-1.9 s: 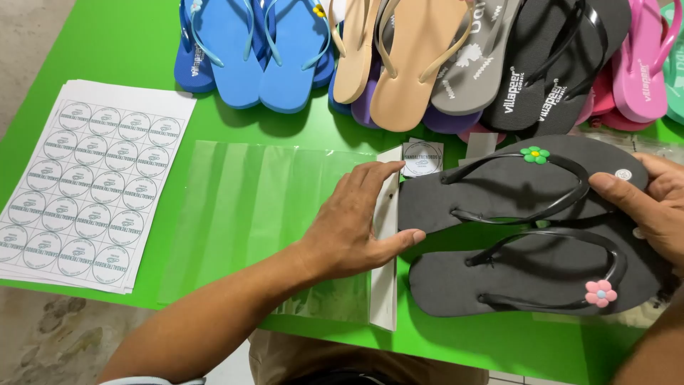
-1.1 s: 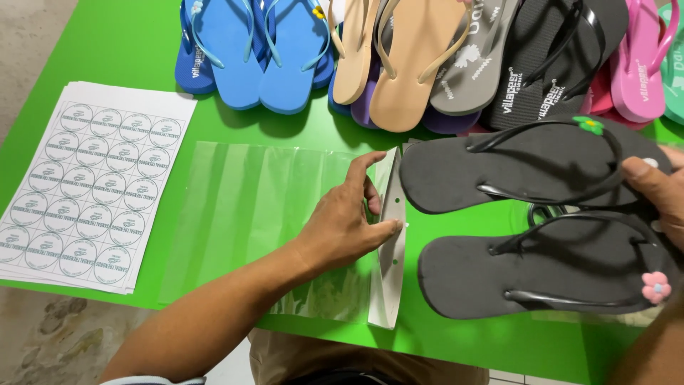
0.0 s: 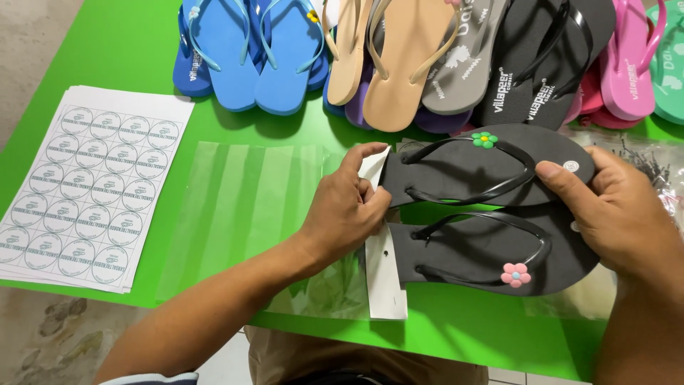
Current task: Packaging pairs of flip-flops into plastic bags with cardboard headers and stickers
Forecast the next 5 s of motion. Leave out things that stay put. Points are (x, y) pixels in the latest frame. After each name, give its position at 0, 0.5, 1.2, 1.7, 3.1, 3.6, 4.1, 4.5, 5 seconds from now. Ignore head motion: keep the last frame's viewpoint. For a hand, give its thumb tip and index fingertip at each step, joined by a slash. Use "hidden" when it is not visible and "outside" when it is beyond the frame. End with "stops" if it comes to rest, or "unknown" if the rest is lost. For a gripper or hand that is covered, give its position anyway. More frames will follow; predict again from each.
black flip-flop with green flower: (476, 171) (425, 185) (362, 198) (394, 204) (378, 206) (374, 211) (360, 205) (346, 199) (342, 199)
black flip-flop with pink flower: (479, 252) (428, 256) (419, 268) (415, 270) (391, 272) (392, 274) (379, 269) (374, 275) (349, 266)
clear plastic bag with white header: (283, 230) (299, 213) (307, 220) (299, 210) (297, 233) (304, 236) (311, 210) (300, 208) (298, 218)
beige flip-flop with pink flower: (409, 48) (409, 48) (409, 48) (409, 48) (409, 48) (400, 77) (390, 97) (385, 100) (385, 100)
left hand: (374, 197)/(388, 155) (404, 189)/(417, 142) (423, 206)/(454, 160) (393, 311)/(389, 250) (421, 152)/(437, 86) (418, 171)/(445, 143) (458, 158)/(461, 148) (444, 163)/(443, 148) (370, 284)/(371, 311)
right hand: (546, 164)/(550, 179) (486, 180)/(498, 185) (458, 205)/(474, 185) (495, 234)/(518, 214) (464, 233)/(468, 210) (458, 223)/(457, 193) (431, 242)/(439, 192) (440, 230)/(449, 216) (423, 323)/(425, 254)

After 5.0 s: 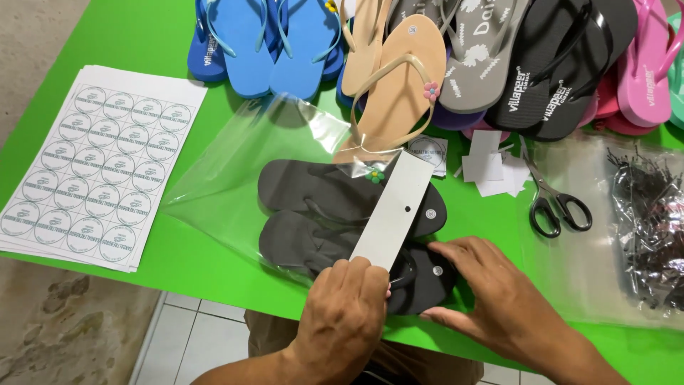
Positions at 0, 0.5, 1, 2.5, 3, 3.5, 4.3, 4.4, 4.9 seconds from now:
black flip-flop with green flower: (353, 195) (353, 195) (353, 195) (353, 195) (353, 195) (353, 195) (325, 184) (326, 178) (332, 175)
beige flip-flop with pink flower: (398, 91) (398, 91) (398, 91) outside (426, 1) (419, 4) (415, 10) stops
left hand: (374, 274)/(374, 300) (376, 313)/(380, 339) (400, 334)/(403, 336) (401, 316)/(401, 333) (399, 316)/(403, 331) (401, 318)/(399, 332) (448, 168)/(416, 162) (464, 150)/(414, 142) (447, 159)/(437, 155)
right hand: (424, 317)/(429, 248) (408, 318)/(425, 255) (457, 155)/(466, 148) outside/(539, 26) outside outside/(517, 17) (436, 201)/(432, 196) stops

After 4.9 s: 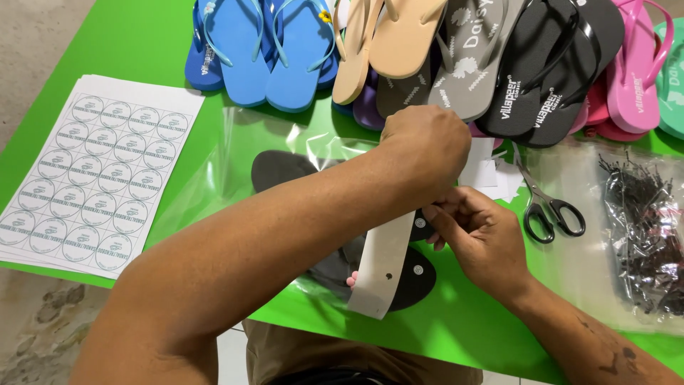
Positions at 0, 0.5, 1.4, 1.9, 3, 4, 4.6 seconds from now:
black flip-flop with green flower: (326, 184) (338, 172) (339, 167) (339, 180) (329, 180) (315, 185) (315, 185)
black flip-flop with pink flower: (344, 262) (338, 252) (335, 257) (317, 238) (317, 247) (341, 247) (336, 256)
clear plastic bag with white header: (294, 209) (311, 191) (308, 194) (306, 196) (298, 199) (307, 200) (312, 213)
left hand: (440, 167)/(431, 163) (445, 168)/(428, 174) (451, 205)/(446, 167) (409, 266)/(448, 191) (356, 283)/(379, 246) (359, 307)/(373, 277) (399, 321)/(424, 302)
right hand: (432, 210)/(430, 204) (447, 216)/(419, 218) (420, 226)/(423, 216) (428, 224)/(436, 225) (408, 235)/(396, 241) (422, 283)/(421, 247) (403, 271)/(385, 250)

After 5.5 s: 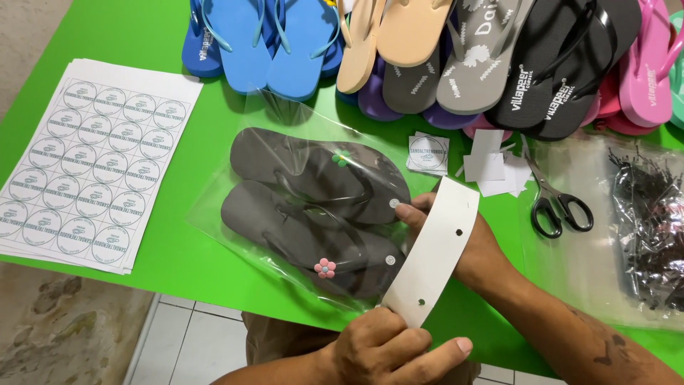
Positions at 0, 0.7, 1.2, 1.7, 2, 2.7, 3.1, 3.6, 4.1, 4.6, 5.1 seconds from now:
black flip-flop with green flower: (321, 174) (332, 181) (327, 187) (330, 178) (331, 180) (334, 187) (335, 187) (332, 183) (331, 179) (321, 179) (316, 182)
black flip-flop with pink flower: (312, 241) (310, 239) (309, 252) (305, 240) (308, 243) (307, 247) (308, 245) (306, 242) (294, 229) (291, 243) (291, 243)
clear plastic bag with white header: (331, 212) (332, 215) (336, 221) (338, 217) (340, 219) (340, 224) (341, 224) (335, 219) (335, 216) (327, 216) (328, 221)
left hand: (455, 356)/(465, 345) (434, 372)/(453, 346) (247, 117)/(255, 139) (255, 128)/(251, 138) (260, 131)/(252, 134) (267, 138)/(244, 113) (281, 142)/(263, 120) (420, 325)/(418, 348) (429, 335)/(427, 364) (455, 307)/(456, 325) (458, 315)/(463, 323)
right hand: (393, 206)/(407, 229) (409, 208)/(421, 193) (408, 207)/(413, 207) (398, 236)/(417, 180) (402, 240)/(411, 205) (399, 238)/(422, 186) (398, 271)/(417, 183) (399, 285)/(396, 250) (379, 279)/(390, 244) (409, 235)/(421, 197) (409, 238)/(419, 199)

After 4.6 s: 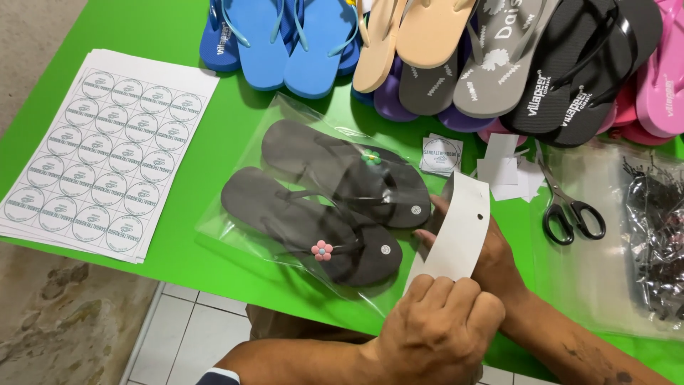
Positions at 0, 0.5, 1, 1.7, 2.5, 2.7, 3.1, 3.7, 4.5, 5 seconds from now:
clear plastic bag with white header: (344, 212) (345, 217) (349, 222) (335, 233) (317, 236) (315, 226) (315, 219) stops
square paper sticker with round logo: (441, 155) (441, 155) (441, 155) (441, 155) (443, 153) (460, 143) (474, 135) (475, 145) (447, 215) (466, 200)
left hand: (471, 306)/(471, 324) (474, 314)/(478, 322) (321, 234)/(300, 213) (382, 182)/(353, 165) (364, 183)/(334, 164) (361, 175)/(323, 164) (358, 166)/(329, 144) (358, 165)/(331, 141) (348, 150)/(328, 132) (445, 289)/(439, 248)
right hand: (422, 234)/(436, 196) (422, 237)/(433, 198) (492, 225)/(487, 215) (453, 168)/(465, 145) (454, 155)/(462, 156) (470, 149)/(470, 156) (485, 143)/(489, 138) (496, 140)/(497, 133) (446, 214)/(447, 224) (480, 198)/(480, 219)

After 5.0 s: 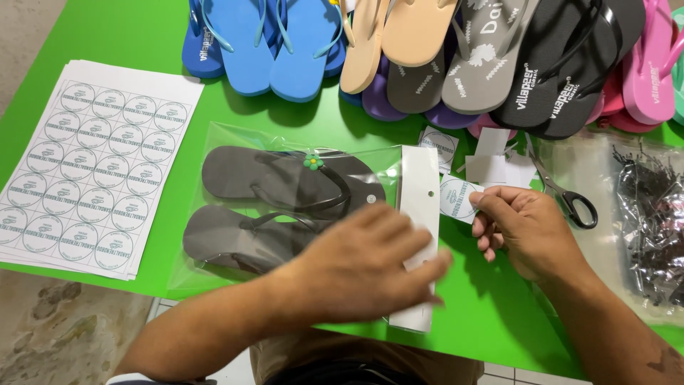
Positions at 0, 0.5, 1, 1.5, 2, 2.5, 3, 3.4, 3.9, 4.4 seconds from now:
black flip-flop with green flower: (294, 182) (294, 182) (294, 182) (294, 182) (294, 182) (294, 182) (272, 228) (283, 257) (326, 284) (335, 307)
black flip-flop with pink flower: (276, 246) (276, 246) (276, 246) (276, 246) (276, 246) (276, 246) (320, 285) (352, 296) (408, 288) (411, 289)
clear plastic bag with white header: (308, 222) (302, 216) (293, 208) (295, 211) (296, 213) (308, 226) (317, 242) (332, 252) (373, 266) (372, 274)
square paper sticker with round logo: (460, 199) (454, 216) (380, 222) (348, 215) (339, 218) (341, 218) (353, 207) (357, 207) (370, 212) (358, 218)
left hand: (442, 293)/(435, 251) (438, 322)/(439, 313) (446, 332)/(409, 329) (476, 351)/(413, 337) (474, 350)/(412, 342) (310, 159)/(298, 124) (250, 204)/(216, 229) (332, 129)/(321, 130) (339, 161)/(327, 156) (407, 149)/(390, 112)
right hand: (473, 196)/(474, 217) (467, 212)/(480, 235) (410, 219)/(415, 243) (362, 216)/(405, 226) (351, 216)/(396, 238) (405, 278)/(421, 291) (438, 193)/(441, 196) (441, 192)/(457, 165) (448, 169)/(457, 165) (431, 164)/(436, 167)

